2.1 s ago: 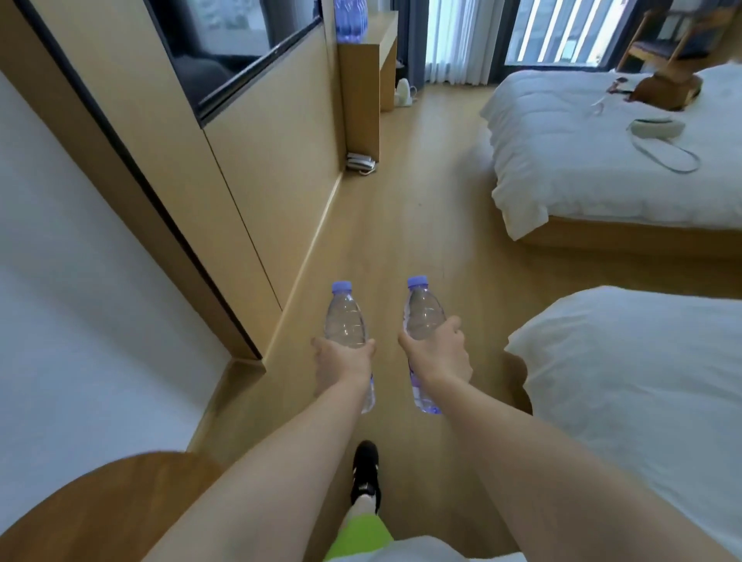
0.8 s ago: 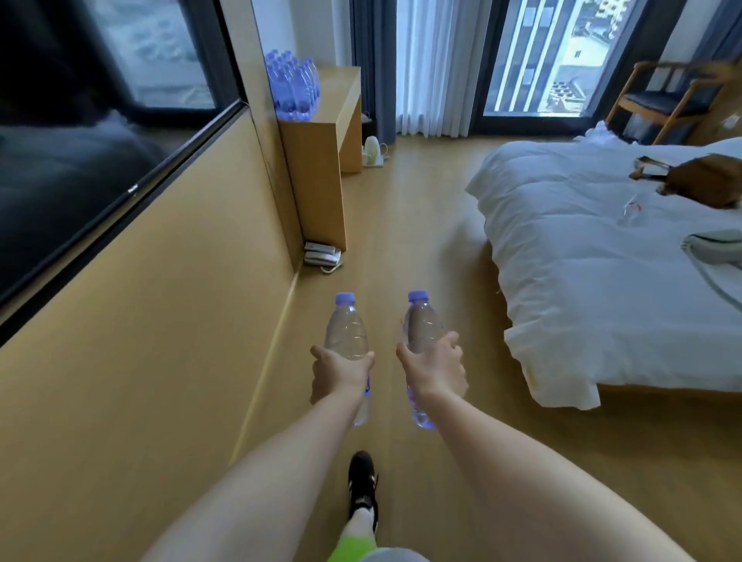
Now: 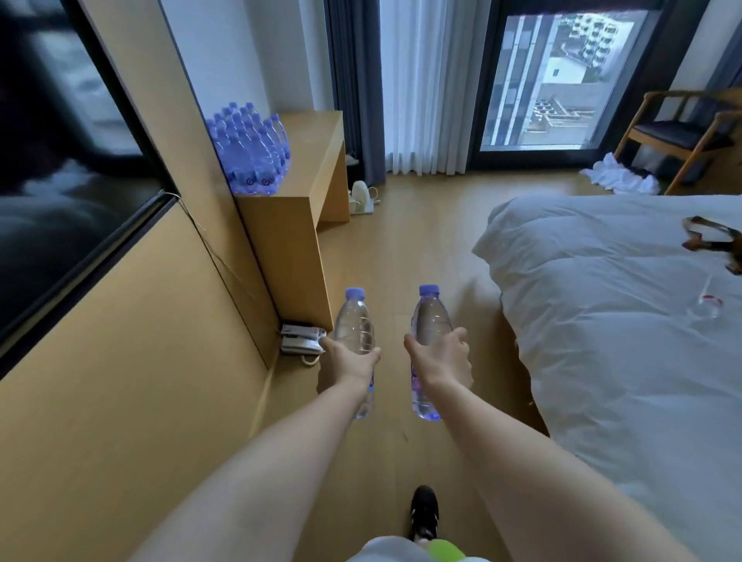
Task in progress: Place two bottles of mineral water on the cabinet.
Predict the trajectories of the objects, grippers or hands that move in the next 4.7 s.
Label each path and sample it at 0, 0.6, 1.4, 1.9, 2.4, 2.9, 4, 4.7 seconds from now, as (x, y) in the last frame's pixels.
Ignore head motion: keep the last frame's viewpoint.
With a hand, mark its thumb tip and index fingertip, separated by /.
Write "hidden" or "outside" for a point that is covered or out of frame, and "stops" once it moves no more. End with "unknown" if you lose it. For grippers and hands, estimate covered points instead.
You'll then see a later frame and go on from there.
clear water bottle with purple cap: (354, 351) (372, 234) (355, 165) (344, 130) (307, 128) (293, 129) (290, 133) (275, 139)
clear water bottle with purple cap: (431, 351) (424, 229) (387, 157) (360, 122) (323, 118) (298, 120) (289, 126) (281, 125)
left hand: (380, 346)/(338, 346) (388, 230)/(361, 232) (365, 161)/(346, 164) (347, 114)/(344, 132) (309, 117)/(304, 129) (296, 123)/(287, 129) (296, 135)/(281, 133) (284, 138)/(277, 146)
right hand: (408, 333)/(446, 339) (409, 217)/(432, 225) (377, 152)/(392, 153) (348, 114)/(358, 118) (316, 113)/(318, 119) (301, 119)/(290, 120) (295, 126)/(282, 123) (286, 128)/(281, 125)

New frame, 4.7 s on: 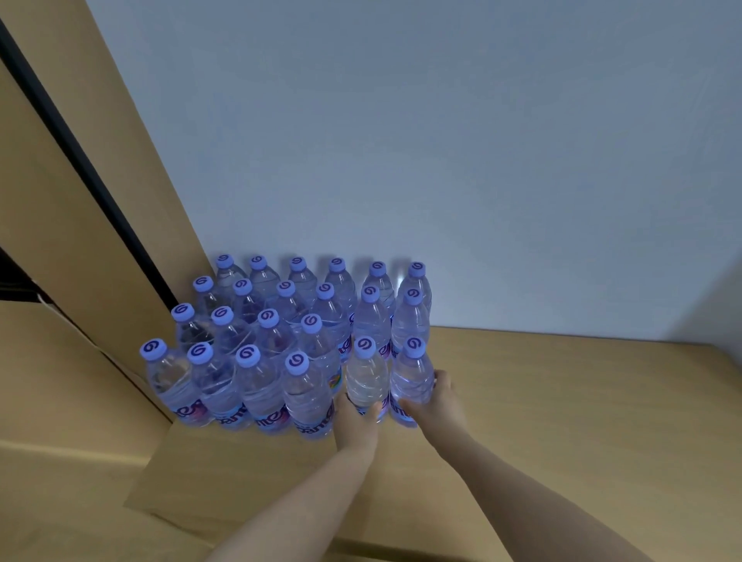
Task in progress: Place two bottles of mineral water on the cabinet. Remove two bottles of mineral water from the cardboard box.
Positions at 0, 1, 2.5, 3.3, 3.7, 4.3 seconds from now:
clear water bottle with purple cap: (366, 380) (363, 362) hidden hidden hidden hidden
clear water bottle with purple cap: (412, 381) (404, 363) hidden hidden hidden hidden
left hand: (376, 402)/(354, 391) (360, 398)/(353, 384) outside outside outside outside
right hand: (399, 397)/(421, 381) (394, 383)/(415, 368) outside outside outside outside

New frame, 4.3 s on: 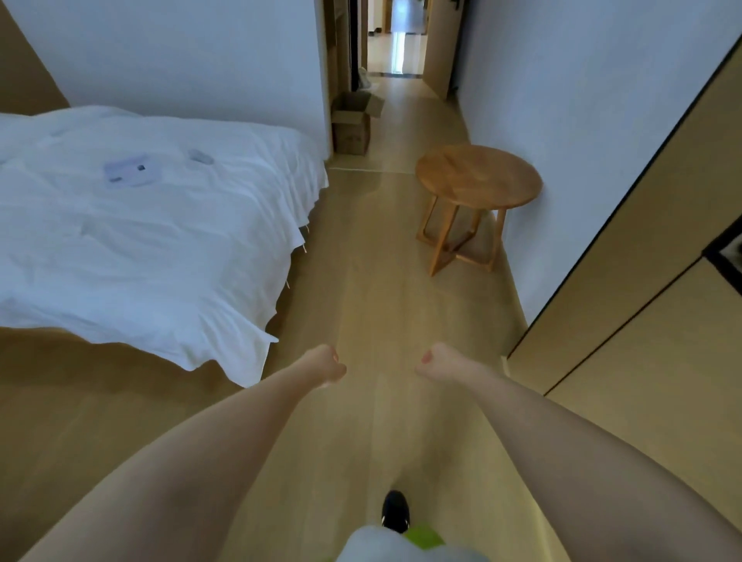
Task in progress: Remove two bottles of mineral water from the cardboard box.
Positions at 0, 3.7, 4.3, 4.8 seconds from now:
left hand: (340, 365)/(332, 358) (380, 44)/(379, 46) (361, 50)/(362, 44) (367, 54)/(366, 59)
right hand: (412, 367)/(425, 370) (397, 44)/(400, 47) (374, 46)/(376, 50) (372, 46)/(374, 43)

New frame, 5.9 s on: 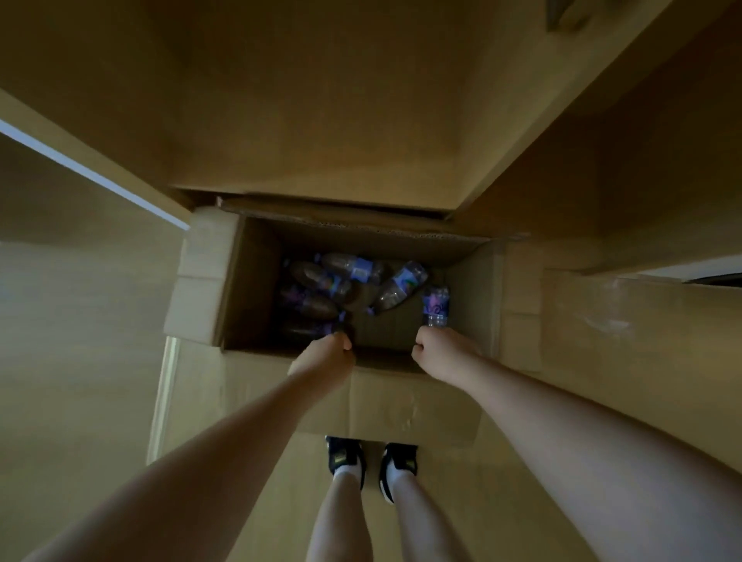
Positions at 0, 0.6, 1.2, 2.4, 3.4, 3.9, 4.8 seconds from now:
clear water bottle with purple cap: (399, 287) (399, 287) (403, 289) (366, 314) (356, 319) (342, 311) (310, 322)
clear water bottle with purple cap: (436, 311) (436, 311) (436, 311) (436, 311) (426, 304) (406, 304) (373, 322)
left hand: (344, 350)/(351, 344) (360, 317)/(360, 320) (351, 316)/(348, 313) (384, 304)/(378, 303) (373, 310)/(367, 307) (358, 298)/(353, 300) (331, 312)/(313, 311)
right hand: (414, 343)/(422, 354) (387, 314)/(386, 304) (381, 316)/(375, 300) (387, 292)/(388, 304) (415, 325)/(404, 315) (393, 315)/(400, 293) (351, 303)/(362, 308)

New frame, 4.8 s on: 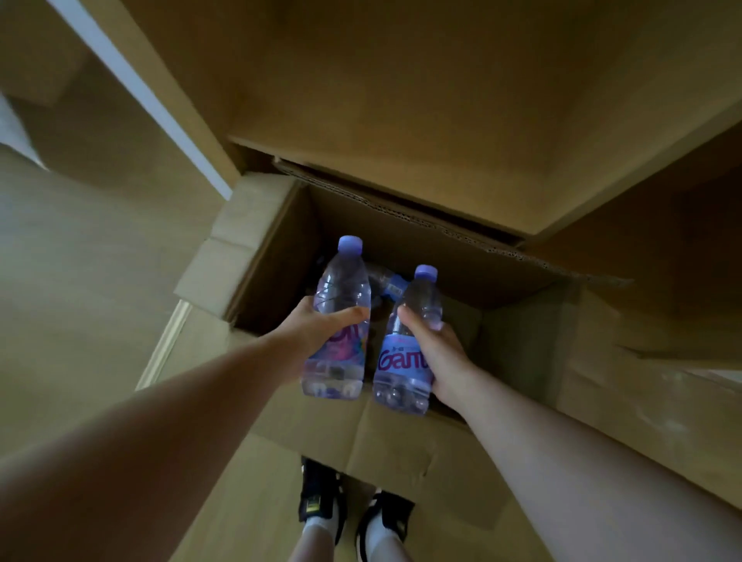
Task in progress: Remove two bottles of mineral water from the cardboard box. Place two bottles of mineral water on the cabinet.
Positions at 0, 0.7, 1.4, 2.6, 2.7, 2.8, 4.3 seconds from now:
clear water bottle with purple cap: (340, 321) outside hidden hidden hidden hidden hidden
clear water bottle with purple cap: (409, 342) outside hidden hidden hidden hidden hidden
left hand: (369, 313)/(346, 309) outside unknown
right hand: (393, 310)/(401, 322) outside/(4, 340) unknown

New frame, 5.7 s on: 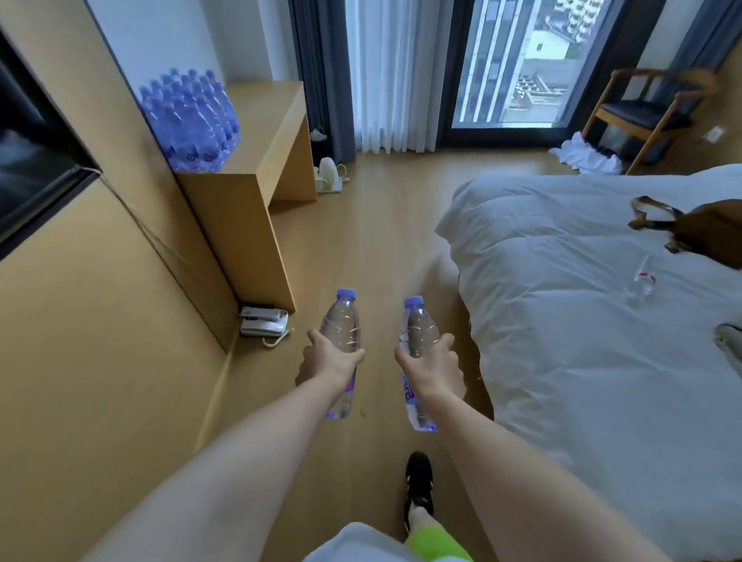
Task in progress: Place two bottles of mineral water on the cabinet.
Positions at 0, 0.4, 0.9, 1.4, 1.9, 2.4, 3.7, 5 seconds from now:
clear water bottle with purple cap: (339, 352) (358, 247) (331, 184) (305, 147) (284, 109) (255, 101) (232, 104) (231, 106)
clear water bottle with purple cap: (420, 363) (417, 236) (373, 176) (343, 133) (304, 97) (269, 97) (238, 94) (237, 98)
left hand: (362, 349)/(321, 341) (375, 238)/(343, 242) (343, 177)/(320, 180) (317, 139)/(296, 145) (281, 92)/(283, 106) (260, 95)/(248, 98) (238, 102)/(235, 105) (251, 124)/(256, 124)
right hand: (397, 344)/(433, 347) (399, 223)/(424, 226) (360, 167)/(379, 171) (333, 125)/(347, 130) (291, 83)/(299, 95) (262, 92)/(262, 97) (242, 96)/(235, 91) (254, 108)/(254, 109)

